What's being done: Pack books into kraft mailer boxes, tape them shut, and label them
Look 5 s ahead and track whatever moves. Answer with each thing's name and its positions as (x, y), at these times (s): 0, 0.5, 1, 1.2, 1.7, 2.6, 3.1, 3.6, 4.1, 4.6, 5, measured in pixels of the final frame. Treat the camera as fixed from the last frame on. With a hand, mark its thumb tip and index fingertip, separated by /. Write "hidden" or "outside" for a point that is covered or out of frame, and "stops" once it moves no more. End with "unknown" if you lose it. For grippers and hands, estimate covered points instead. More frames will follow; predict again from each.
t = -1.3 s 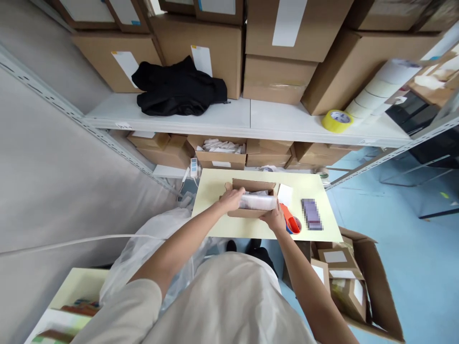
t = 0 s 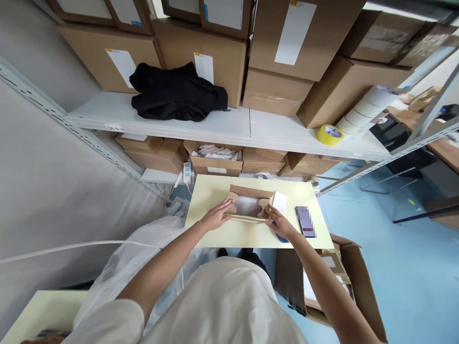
small kraft mailer box: (250, 205) (244, 210) (246, 210) (246, 209) (247, 210) (244, 216) (244, 216) (242, 216) (246, 215) (240, 211) (229, 210)
blue and orange tape dispenser: (282, 235) (282, 235) (282, 235) (282, 235) (281, 215) (260, 210) (269, 209) (263, 208) (263, 208) (274, 209) (268, 208)
left hand: (227, 216)/(233, 204) (227, 214)/(220, 198) (239, 217)/(230, 197) (239, 222)/(239, 203) (239, 225)/(237, 206) (244, 202)/(245, 202) (218, 206)/(221, 210) (219, 213)/(217, 212) (243, 229)/(244, 200) (242, 227)/(244, 200) (254, 219)/(254, 201)
right hand: (267, 222)/(263, 211) (265, 215)/(261, 199) (252, 226)/(259, 201) (255, 225)/(262, 203) (286, 222)/(287, 218) (268, 202)/(268, 204) (269, 202)/(273, 205) (266, 204)/(269, 207) (265, 205)/(269, 206) (276, 206)/(277, 207) (270, 206)/(270, 209)

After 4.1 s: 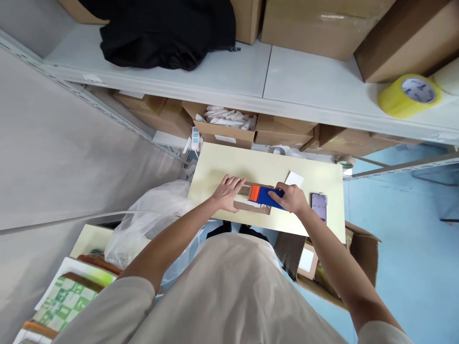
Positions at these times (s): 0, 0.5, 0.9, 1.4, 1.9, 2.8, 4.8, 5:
small kraft mailer box: (247, 197) (242, 192) (230, 189) (227, 189) (228, 186) (241, 187) (250, 191) (250, 191)
blue and orange tape dispenser: (267, 196) (284, 195) (277, 192) (267, 194) (286, 199) (284, 204) (284, 216) (271, 229)
left hand: (241, 211)/(248, 180) (241, 208)/(247, 180) (256, 203)/(260, 183) (249, 209)/(256, 198) (227, 193)/(216, 170) (224, 179)/(223, 178) (270, 191)/(268, 189) (262, 190)/(259, 188)
right hand: (270, 192)/(275, 193) (285, 193)/(287, 193) (278, 192)/(278, 194) (264, 192)/(265, 194) (286, 208)/(285, 199) (262, 185)/(263, 189) (285, 215)/(274, 219) (271, 227)/(260, 231)

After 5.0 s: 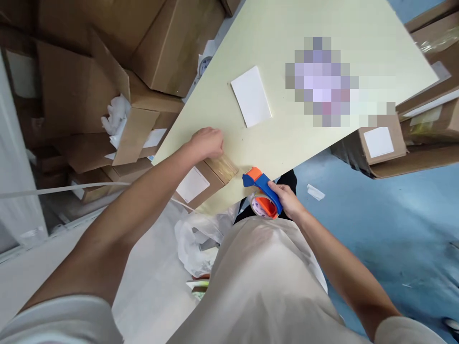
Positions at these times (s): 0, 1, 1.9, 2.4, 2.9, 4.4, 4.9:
small kraft mailer box: (201, 178) (190, 183) (181, 175) (185, 181) (170, 183) (176, 174) (163, 176)
blue and orange tape dispenser: (263, 192) (242, 184) (217, 143) (246, 183) (218, 148) (251, 189) (211, 128)
left hand: (219, 155)/(217, 154) (201, 173)/(202, 158) (199, 150)/(185, 127) (190, 158)/(165, 140) (199, 166)/(176, 144) (192, 157)/(164, 139) (194, 165)/(167, 149)
right hand: (267, 182)/(263, 193) (248, 169)/(240, 177) (232, 150)/(217, 127) (255, 194)/(248, 164) (232, 156)/(218, 135) (262, 201)/(252, 173) (219, 133)/(203, 116)

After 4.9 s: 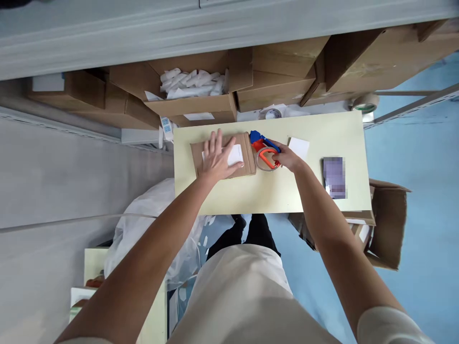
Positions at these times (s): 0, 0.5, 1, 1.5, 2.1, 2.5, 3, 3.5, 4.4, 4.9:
small kraft mailer box: (223, 157) (223, 158) (227, 158) (230, 163) (228, 164) (229, 163) (245, 173) (246, 173) (242, 174) (242, 174)
blue and orange tape dispenser: (265, 152) (272, 204) (276, 194) outside outside stops
stack of white labels: (299, 148) (299, 148) (299, 148) (299, 148) (299, 148) (299, 148) (299, 148) (299, 148) (296, 153) (310, 148)
left hand: (240, 165)/(229, 139) (245, 164)/(236, 136) (224, 164)/(212, 144) (218, 175)/(204, 156) (209, 182)/(198, 165) (207, 187)/(203, 176) (219, 180)/(211, 169) (224, 178)/(216, 162) (287, 161)/(285, 155) (308, 158)/(298, 153)
right hand: (273, 159)/(264, 141) (279, 205)/(269, 184) (292, 203)/(281, 182) unknown

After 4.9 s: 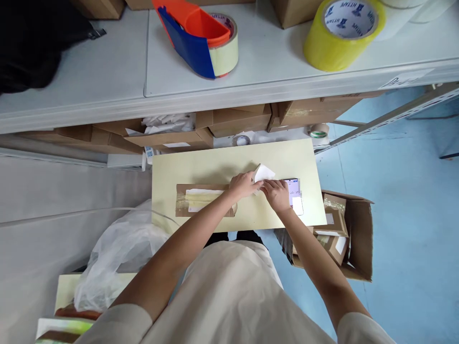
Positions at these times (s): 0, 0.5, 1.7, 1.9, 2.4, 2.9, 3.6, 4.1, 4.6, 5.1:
stack of white labels: (263, 175) (259, 180) (256, 179) (259, 182) (255, 183) stops
white adhesive label: hidden hidden (230, 154) (241, 156) (233, 190) (174, 229) (154, 266) (175, 257) (214, 250) (208, 210)
left hand: (261, 184)/(256, 179) (252, 166)/(250, 163) (257, 166)/(254, 169) (252, 152)/(251, 153) (221, 200)/(219, 193) (163, 255)/(174, 236) (134, 292)/(154, 278) (176, 280)/(184, 277) (217, 270)/(221, 272) (140, 191)/(144, 192)
right hand: (261, 188)/(259, 185) (271, 177)/(269, 174) (252, 183)/(257, 174) (257, 183)/(266, 174) (247, 193)/(265, 176) (172, 256)/(169, 246) (162, 283)/(160, 271) (177, 288)/(180, 273) (226, 272)/(226, 262) (228, 219)/(232, 218)

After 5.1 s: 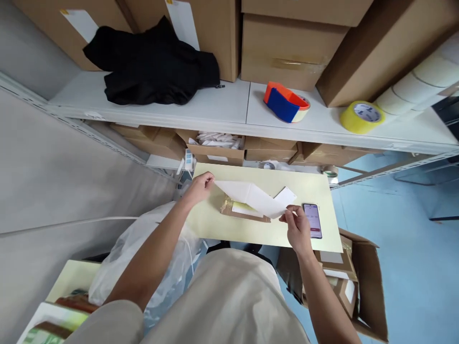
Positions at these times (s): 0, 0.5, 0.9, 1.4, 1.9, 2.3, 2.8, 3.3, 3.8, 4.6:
white adhesive label: (268, 204) (267, 198) (247, 204) (262, 218) (250, 215) (248, 205) (247, 204) (247, 203) (246, 205) (251, 205)
label backing paper: (231, 188) (203, 138) hidden hidden hidden hidden hidden hidden hidden hidden
left hand: (213, 182)/(214, 184) (209, 140)/(212, 136) (250, 233)/(249, 216) (242, 215)/(241, 215) (233, 213)/(233, 213) (233, 202)/(228, 194) (231, 202)/(230, 196) (235, 219)/(240, 211) (233, 215)/(233, 217) (233, 196)/(230, 193)
right hand: (287, 210)/(286, 212) (270, 214)/(270, 216) (258, 211)/(258, 216) (284, 220)/(285, 214) (266, 215)/(267, 214) (263, 204)/(268, 200) (262, 206)/(266, 198) (257, 219)/(254, 210) (256, 219)/(256, 213) (271, 208)/(272, 207)

